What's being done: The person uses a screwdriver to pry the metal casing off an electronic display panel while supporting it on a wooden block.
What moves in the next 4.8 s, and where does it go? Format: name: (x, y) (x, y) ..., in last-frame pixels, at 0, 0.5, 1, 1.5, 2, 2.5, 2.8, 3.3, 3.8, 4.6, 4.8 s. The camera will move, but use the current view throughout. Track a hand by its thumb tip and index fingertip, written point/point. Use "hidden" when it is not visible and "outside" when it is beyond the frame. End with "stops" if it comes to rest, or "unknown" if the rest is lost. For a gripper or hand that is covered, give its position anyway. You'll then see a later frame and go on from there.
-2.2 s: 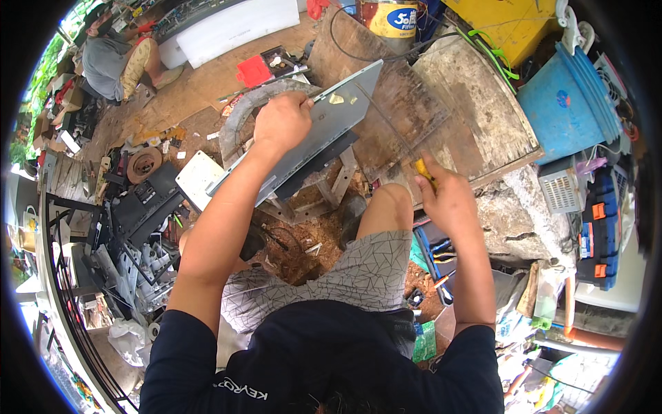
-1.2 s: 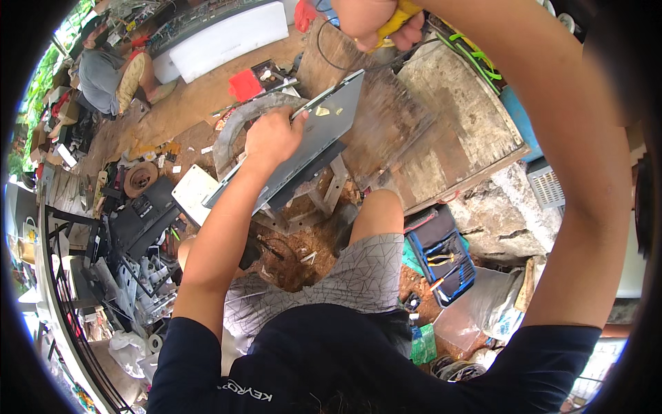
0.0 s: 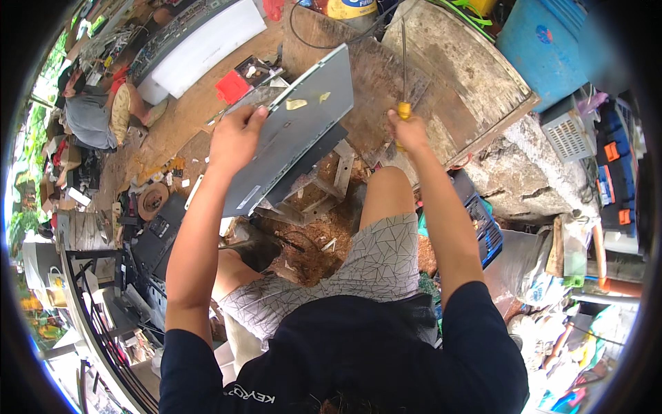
gray metal-backed LCD panel: (288, 132) (245, 95) (266, 102) (257, 102) (258, 103) (264, 102) (258, 111) (241, 126) stops
long yellow-handled screwdriver: (404, 85) outside outside outside outside outside outside (366, 70) (309, 118) (301, 143) (294, 158)
left hand: (264, 110)/(258, 117) (167, 133)/(182, 131) (229, 156)/(245, 148) (191, 140)/(201, 123) (196, 130)/(210, 119) (197, 135)/(203, 126) (190, 147)/(197, 130) (187, 107)/(193, 98) (195, 106)/(200, 103) (195, 108)/(199, 104) (199, 108)/(201, 103)
right hand: (388, 110)/(387, 117) (359, 7)/(350, 9) (337, 2)/(331, 1) (338, 1)/(333, 3) outside/(333, 2) outside (326, 0)/(326, 3) (391, 107)/(391, 74) (397, 196)/(377, 148) (375, 216)/(358, 171) (365, 239)/(343, 191)

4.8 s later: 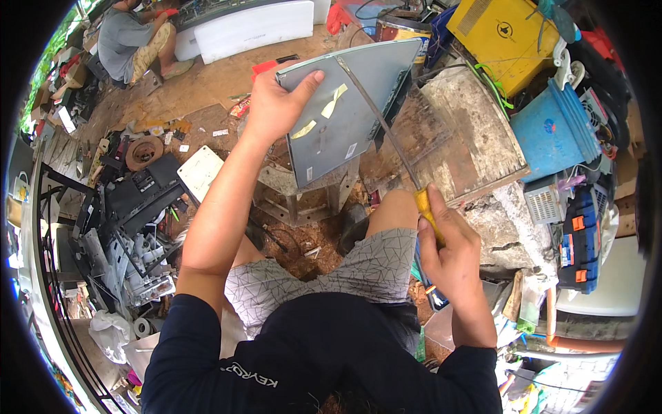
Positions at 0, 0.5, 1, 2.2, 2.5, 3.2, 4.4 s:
gray metal-backed LCD panel: (344, 110) (344, 111) (343, 109) (338, 105) (339, 105) (362, 110) (328, 87)
long yellow-handled screwdriver: (397, 150) (392, 162) (387, 155) (356, 146) (354, 145) (541, 164) (419, 116)
left hand: (321, 75)/(314, 72) (323, 76)/(316, 71) (319, 75)/(313, 71) (311, 74)/(305, 68) (311, 73)/(307, 69) (330, 87)/(321, 83) (274, 56)/(264, 45)
right hand: (427, 224)/(432, 183) (420, 236)/(428, 197) (417, 226)/(425, 188) (369, 209)/(379, 180) (366, 208)/(378, 178) (497, 210)/(523, 184) (397, 138)/(412, 136)

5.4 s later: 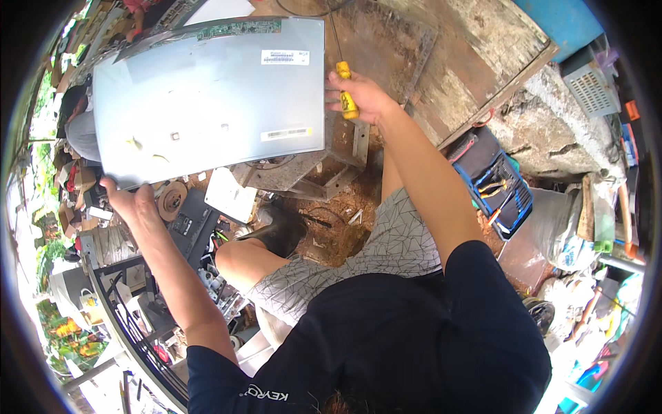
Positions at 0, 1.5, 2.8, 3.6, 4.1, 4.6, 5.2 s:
gray metal-backed LCD panel: (212, 98) (253, 160) (267, 143) (272, 151) (269, 152) stops
long yellow-handled screwdriver: (339, 52) (360, 134) (347, 166) (365, 154) (374, 194) (370, 179) (368, 159)
left hand: (103, 178)/(116, 158) (149, 144)/(154, 144) (261, 156)/(261, 147) (257, 154)/(263, 137) (253, 158)/(259, 138) (260, 154)/(265, 137) (264, 154)/(267, 143)
right hand: (329, 73)/(322, 79) (343, 170)/(340, 163) (328, 183)/(325, 180) (422, 197)/(416, 165) (435, 206)/(418, 178) (430, 192)/(410, 171) (435, 169)/(413, 151)

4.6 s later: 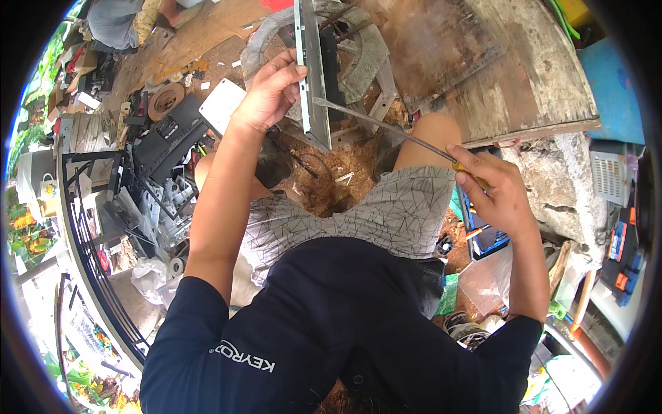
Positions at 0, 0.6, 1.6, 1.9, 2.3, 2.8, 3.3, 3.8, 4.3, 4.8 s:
gray metal-backed LCD panel: (313, 67) (312, 64) (295, 75) (290, 77) (293, 67) (266, 55) (242, 105) (210, 91) (267, 15) outside
long yellow-handled screwdriver: (409, 138) (416, 119) (400, 151) (394, 146) (422, 110) outside (135, 7) hidden hidden outside
left hand: (304, 67)/(313, 54) (311, 66)/(316, 60) (259, 73)/(277, 61) (246, 82)/(263, 65) (256, 39)/(276, 42) outside outside outside unknown
right hand: (460, 177)/(452, 147) (476, 157)/(464, 131) (453, 190)/(450, 162) (441, 191)/(441, 163) (425, 153)/(419, 142) outside (190, 28)/(186, 17) outside outside outside

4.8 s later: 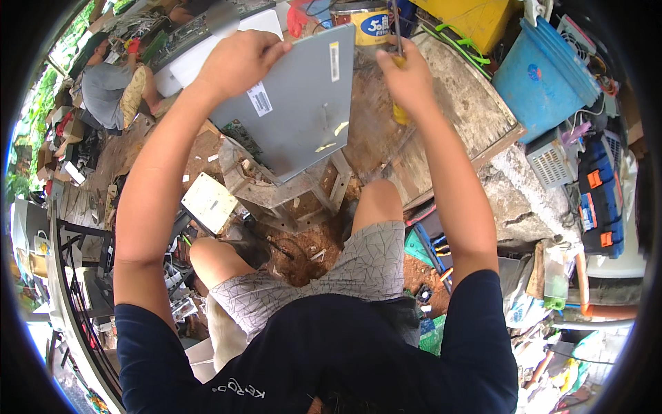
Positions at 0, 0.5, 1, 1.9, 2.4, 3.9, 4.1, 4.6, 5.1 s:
gray metal-backed LCD panel: (295, 106) (293, 110) (293, 112) (289, 114) (294, 110) (278, 110) stops
long yellow-handled screwdriver: (398, 47) (356, 109) (356, 114) (375, 95) (377, 79) (367, 132) (340, 124) (316, 133) (319, 135)
left hand: (289, 48)/(275, 50) (283, 46)/(279, 40) (284, 48)/(279, 44) (297, 50)/(302, 41) (300, 45)/(294, 51) (230, 89)/(229, 72) (233, 92)/(229, 83) (242, 93)/(242, 93) (241, 95)/(243, 92)
right hand: (381, 51)/(395, 37) (369, 162)/(371, 130) (372, 167)/(372, 136) (414, 153)/(402, 118) (432, 137)/(419, 106) (378, 197)/(384, 157) (376, 196)/(378, 155) (368, 192)/(356, 157) (369, 195)/(358, 161)

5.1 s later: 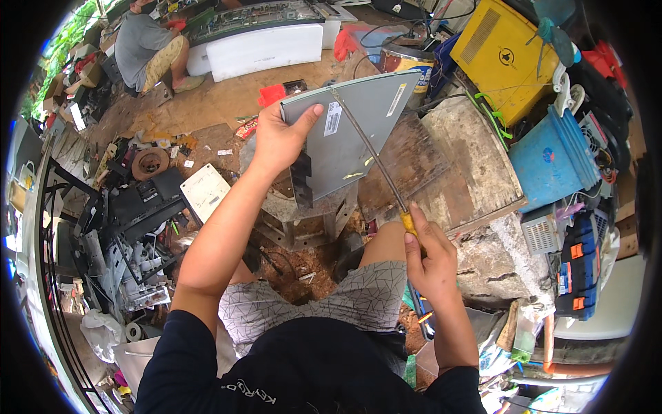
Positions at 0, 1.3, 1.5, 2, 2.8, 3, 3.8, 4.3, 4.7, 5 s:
gray metal-backed LCD panel: (349, 135) (350, 135) (341, 129) (347, 133) (318, 128) (310, 133) (299, 164) (301, 171) (289, 154) (289, 157)
long yellow-handled screwdriver: (383, 171) (404, 163) (406, 140) (416, 147) (396, 78) (376, 62) (312, 62) (314, 69) (334, 68) (366, 66)
left hand: (319, 107)/(317, 104) (324, 108)/(319, 98) (318, 101)/(313, 91) (317, 94)/(313, 96) (219, 102)/(230, 104) (194, 108)/(213, 104) (304, 112)/(276, 57) (298, 87)/(297, 66) (283, 69)/(287, 80) (283, 100)/(296, 98)
right hand: (411, 234)/(414, 204) (456, 239)/(451, 190) (480, 224)/(460, 158) (481, 212)/(468, 166) (385, 96)/(383, 95) (367, 96)/(364, 91) (308, 114)/(303, 102) (300, 103)/(293, 93) (319, 103)/(310, 93) (365, 106)/(351, 91)

